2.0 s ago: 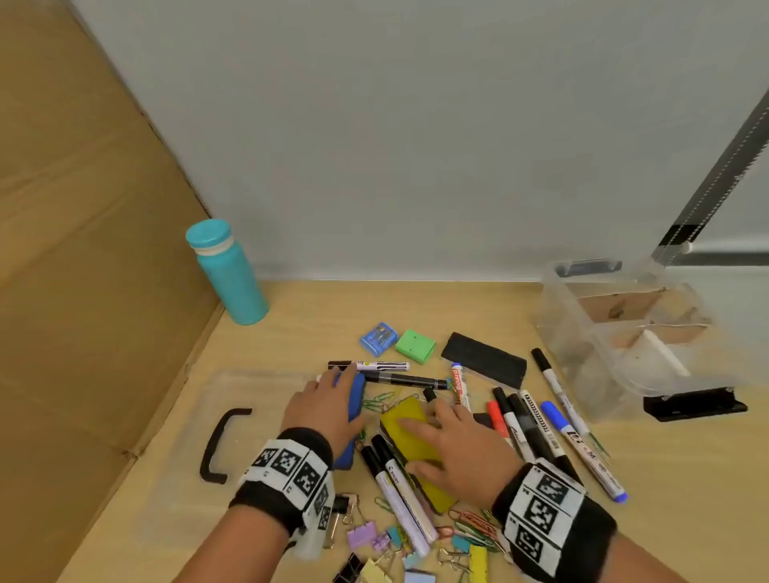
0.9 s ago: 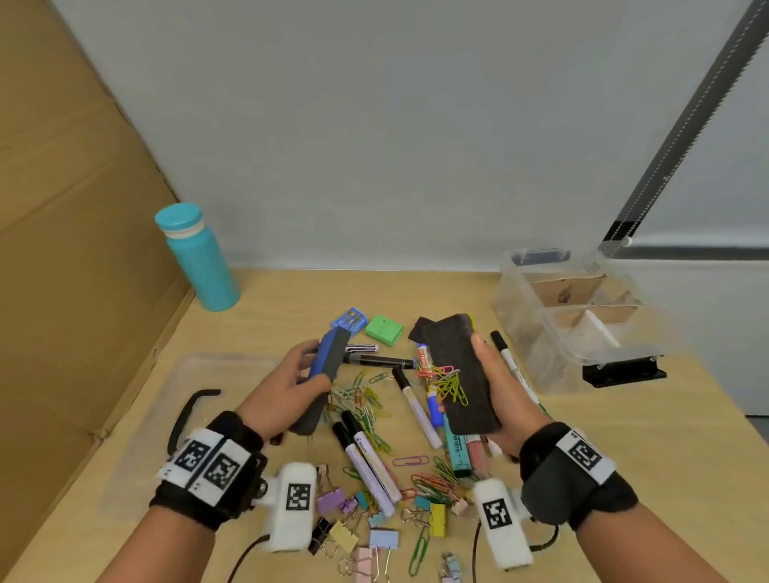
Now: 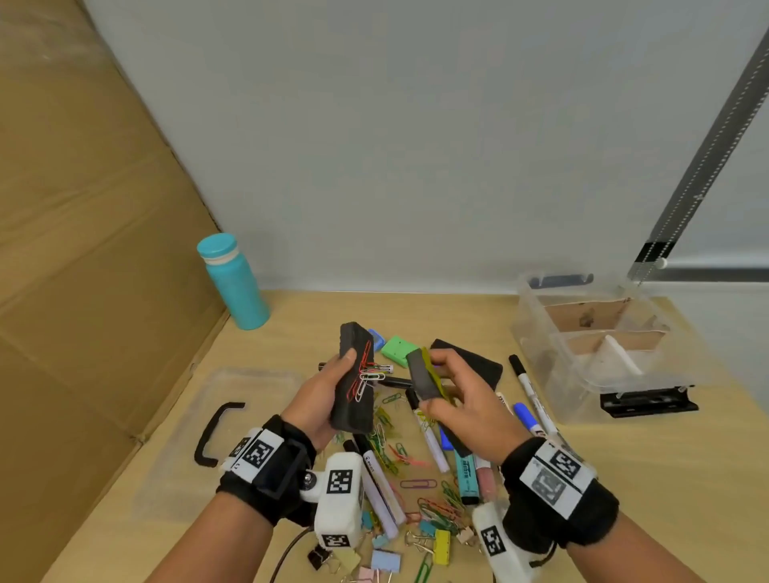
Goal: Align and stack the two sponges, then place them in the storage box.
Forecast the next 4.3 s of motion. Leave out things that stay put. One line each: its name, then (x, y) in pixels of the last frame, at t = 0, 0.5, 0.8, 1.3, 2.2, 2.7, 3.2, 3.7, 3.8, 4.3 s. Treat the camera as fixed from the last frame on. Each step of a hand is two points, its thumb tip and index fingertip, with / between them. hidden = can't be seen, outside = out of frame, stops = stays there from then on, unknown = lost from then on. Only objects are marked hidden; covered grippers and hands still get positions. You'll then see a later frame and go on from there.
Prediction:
blue sponge with dark felt: (353, 377) (333, 386) (329, 383) (318, 374) (330, 383) (328, 386) (326, 381) (324, 383) (325, 386) (332, 389)
yellow sponge with dark felt: (433, 391) (364, 417) (375, 408) (377, 417) (376, 431) (367, 425) (366, 434) (390, 385) (389, 381) (361, 387)
bunch of red and white paper clips: (364, 375) (346, 370) (339, 374) (327, 360) (337, 364) (339, 366) hidden hidden hidden hidden
left hand: (354, 352)/(369, 353) (332, 363)/(342, 353) (324, 363)/(339, 351) (306, 353)/(325, 343) (319, 360)/(347, 360) (319, 362)/(353, 363) (312, 357)/(343, 359) (319, 360)/(339, 351) (327, 365)/(339, 347) (347, 366)/(365, 354)
right hand: (418, 403)/(415, 363) (353, 438)/(344, 393) (363, 433)/(358, 385) (365, 440)/(363, 389) (365, 463)/(360, 399) (355, 454)/(355, 395) (361, 466)/(349, 395) (398, 354)/(381, 349) (395, 348)/(380, 343) (366, 343)/(355, 358)

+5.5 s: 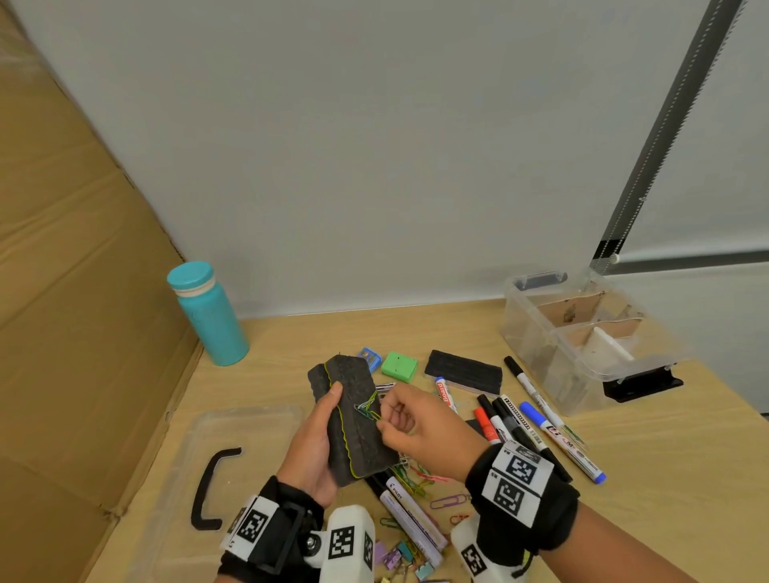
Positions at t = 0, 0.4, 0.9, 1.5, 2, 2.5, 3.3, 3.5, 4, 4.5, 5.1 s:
blue sponge with dark felt: (329, 421) (330, 421) (322, 422) (283, 438) (281, 440) (369, 419) (540, 373) (597, 350) (678, 258) (600, 260) (570, 283)
yellow sponge with dark felt: (359, 415) (359, 415) (351, 415) (311, 428) (309, 429) (396, 413) (561, 372) (609, 369) (680, 278) (605, 277) (584, 294)
black and white board eraser: (464, 371) (464, 371) (464, 371) (457, 369) (468, 343) (424, 377) (555, 397) (603, 385) (653, 302) (590, 298) (585, 308)
clear storage box with dividers: (591, 340) (591, 340) (591, 340) (591, 340) (591, 340) (591, 340) (591, 340) (591, 340) (599, 342) (577, 354) (561, 343)
bunch of yellow-green paper clips: (371, 406) (367, 406) (379, 422) hidden hidden hidden hidden hidden hidden hidden hidden
left hand: (343, 387)/(373, 390) (344, 385)/(364, 384) (336, 384)/(363, 384) (300, 406)/(317, 395) (302, 411)/(313, 402) (404, 402)/(388, 372) (534, 422)/(501, 324) (601, 401)/(556, 307) (505, 307)/(526, 290) (542, 357)/(525, 345) (550, 356)/(528, 363)
right hand: (376, 426)/(382, 425) (391, 422)/(382, 394) (376, 425)/(371, 418) (469, 373)/(463, 348) (462, 358)/(472, 340) (433, 403)/(429, 374) (515, 364)/(509, 305) (556, 343)/(545, 310) (671, 252)/(679, 239) (586, 246)/(596, 244) (540, 262)/(547, 246)

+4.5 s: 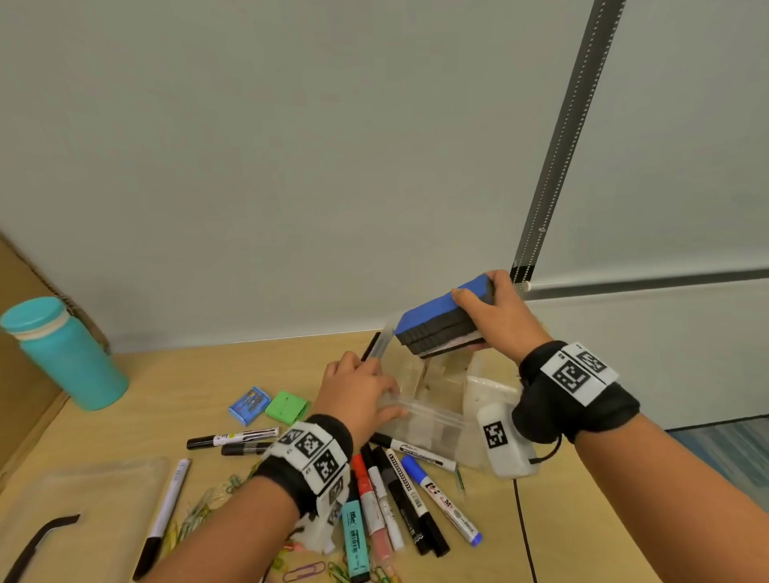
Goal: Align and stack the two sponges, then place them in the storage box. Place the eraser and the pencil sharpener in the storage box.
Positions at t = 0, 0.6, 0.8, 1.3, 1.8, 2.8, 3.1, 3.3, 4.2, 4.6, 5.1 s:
blue sponge with dark felt: (442, 311) (418, 334) (420, 335) (412, 364) (414, 375) (418, 384) (416, 379) (418, 384) (412, 384) hidden hidden
yellow sponge with dark felt: (447, 331) (431, 346) (435, 346) (429, 369) (423, 375) (426, 384) (423, 379) (424, 383) (418, 383) hidden hidden
black and white board eraser: (453, 345) (448, 355) (453, 353) (446, 372) (441, 376) (442, 388) (440, 382) (439, 384) (433, 381) stops
clear storage box with dividers: (451, 400) (436, 388) stops
left hand: (410, 406)/(401, 390) (413, 407)/(405, 409) (412, 408)/(403, 411) (416, 407)/(402, 410) (412, 409)/(401, 412) (413, 404)/(402, 423) (411, 411)/(404, 411) (412, 409)/(404, 413) (383, 414)/(386, 382) (250, 415)/(247, 387) (253, 411)/(249, 395)
right hand: (452, 288)/(470, 284) (410, 303)/(427, 283) (409, 302)/(425, 284) (398, 331)/(418, 310) (416, 325)/(418, 318) (426, 354)/(425, 359) (429, 345)/(428, 346) (427, 351)/(431, 350) (415, 327)/(416, 328) (302, 373)/(293, 364) (291, 429)/(279, 393)

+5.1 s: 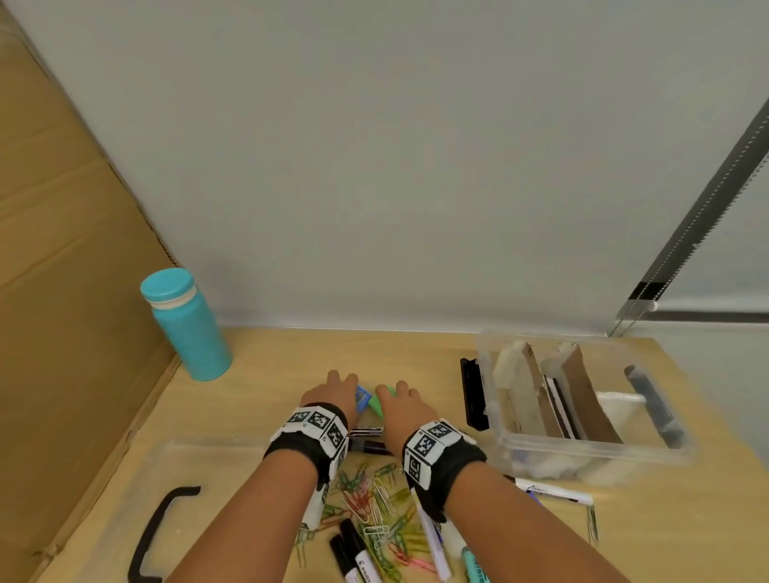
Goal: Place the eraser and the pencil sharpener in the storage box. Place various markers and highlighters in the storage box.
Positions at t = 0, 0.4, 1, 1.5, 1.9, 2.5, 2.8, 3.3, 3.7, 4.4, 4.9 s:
small green eraser block: (379, 402) (382, 386) (584, 367) (572, 421) stops
blue pencil sharpener: (362, 399) (357, 400) (367, 387) (388, 414) (421, 428) (590, 359) (560, 388) (559, 398) stops
thick white marker with blue cap: (579, 551) (579, 551) (579, 551) (579, 551) (579, 551) (579, 551) (579, 551) (579, 551) (579, 551) (568, 514) (555, 540)
pair of white markers with black caps: (356, 558) (356, 558) (356, 558) (356, 558) (356, 558) (356, 558) (356, 558) (356, 558) (356, 558) outside outside
left hand: (355, 406)/(349, 387) (355, 405)/(350, 386) (370, 406)/(365, 361) (390, 433)/(383, 382) (422, 449)/(406, 391) (521, 403)/(504, 360) (515, 404)/(501, 362) (517, 404)/(507, 365) (446, 403)/(448, 372) (349, 548)/(377, 541) (359, 539)/(376, 535)
right hand: (396, 431)/(382, 390) (388, 388)/(390, 381) (590, 353)/(587, 345) (547, 396)/(556, 401) (569, 375)/(552, 376) (593, 354)/(573, 336) (554, 375)/(549, 357) (555, 367)/(551, 373) (597, 414)/(588, 407) (559, 524)/(568, 513) (546, 559)/(551, 542)

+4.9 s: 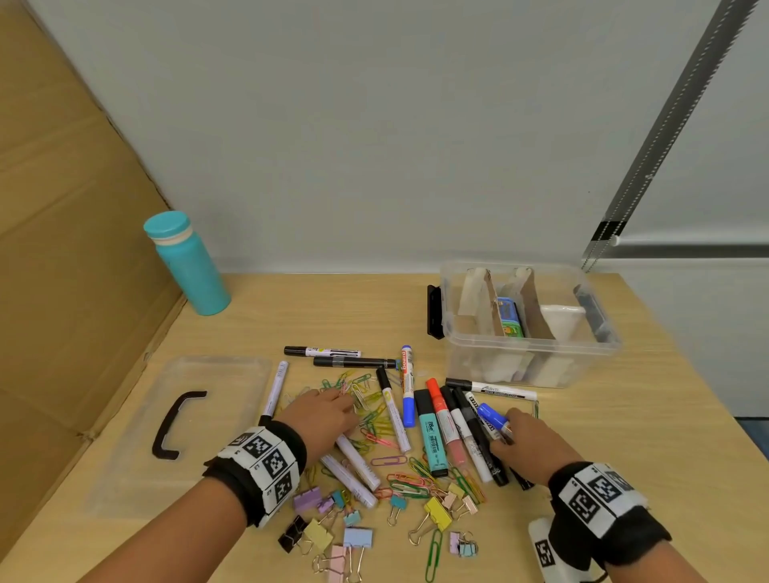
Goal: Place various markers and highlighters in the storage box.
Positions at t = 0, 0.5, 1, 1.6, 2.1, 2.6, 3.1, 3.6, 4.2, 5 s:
thick white marker with blue cap: (499, 423) (541, 306) (465, 282) (468, 308) (475, 355) hidden hidden hidden hidden hidden
black marker with white label: (494, 433) (504, 304) hidden hidden (476, 322) stops
pair of white markers with black caps: (351, 469) (346, 461) (340, 462) (351, 408) (353, 390) (476, 277) (468, 300) (459, 322) stops
all-black marker: (479, 435) (479, 435) (479, 435) (479, 435) (479, 435) (479, 435) (479, 435) (479, 435) (484, 439) (504, 387)
white marker with black cap: (466, 434) (466, 434) (466, 434) (466, 434) (466, 434) (466, 434) (466, 434) (466, 434) (469, 436) (488, 393)
left hand: (336, 423)/(351, 423) (321, 448)/(337, 430) (321, 453)/(335, 432) (334, 413)/(336, 401) (340, 406)/(340, 409) (465, 309)/(464, 280) (483, 320)/(477, 318) (395, 378)/(409, 369) (386, 407)/(398, 404) (391, 402)/(413, 393)
right hand: (490, 437)/(497, 426) (516, 314)/(525, 318) (466, 291)/(472, 285) (477, 315)/(463, 310) (538, 308)/(539, 291) (558, 325)/(575, 313) (559, 324)/(573, 314) (549, 334)/(556, 308) (462, 433)/(478, 424) (481, 401)/(497, 401)

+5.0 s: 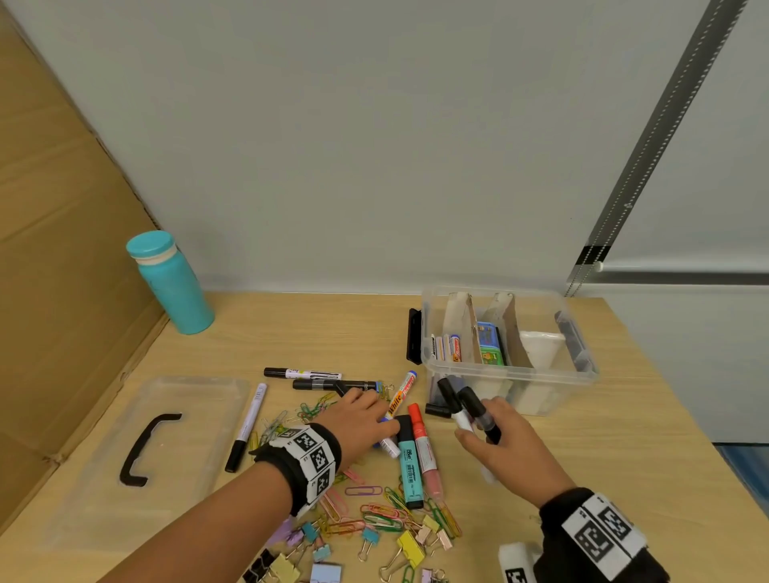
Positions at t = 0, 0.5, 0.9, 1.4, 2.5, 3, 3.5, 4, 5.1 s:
slim white marker with black cap: (375, 430) (375, 435) (351, 409) (339, 406) (449, 333) (452, 292) hidden hidden hidden
blue-capped marker with red label: (396, 400) (383, 395) (378, 401) (362, 395) hidden hidden hidden hidden hidden
all-black marker: (479, 416) (501, 374) (458, 328) (473, 314) hidden (460, 346) stops
white marker with black cap: (463, 422) (487, 367) hidden hidden hidden hidden hidden hidden hidden
thin white marker with black cap: (440, 411) (440, 411) (440, 411) (440, 411) (440, 411) (440, 411) (440, 411) (440, 411) (482, 407)
pink highlighter with orange-red cap: (425, 452) (425, 452) (425, 452) (425, 452) (425, 452) (425, 452) (425, 452) (425, 452) (410, 453)
left hand: (368, 429)/(392, 419) (364, 452)/(388, 438) (359, 419)/(376, 403) (349, 411)/(359, 393) (438, 354)/(463, 337) (431, 322)/(455, 272) (454, 308)/(457, 291) (396, 435)/(433, 421) (372, 441)/(387, 431)
right hand: (456, 430)/(471, 431) (472, 374)/(482, 371) (446, 332)/(451, 313) (471, 277)/(473, 287) (534, 352)/(570, 342) (536, 353)/(565, 344) (536, 355)/(560, 346) (487, 399)/(487, 386) (482, 402)/(481, 394)

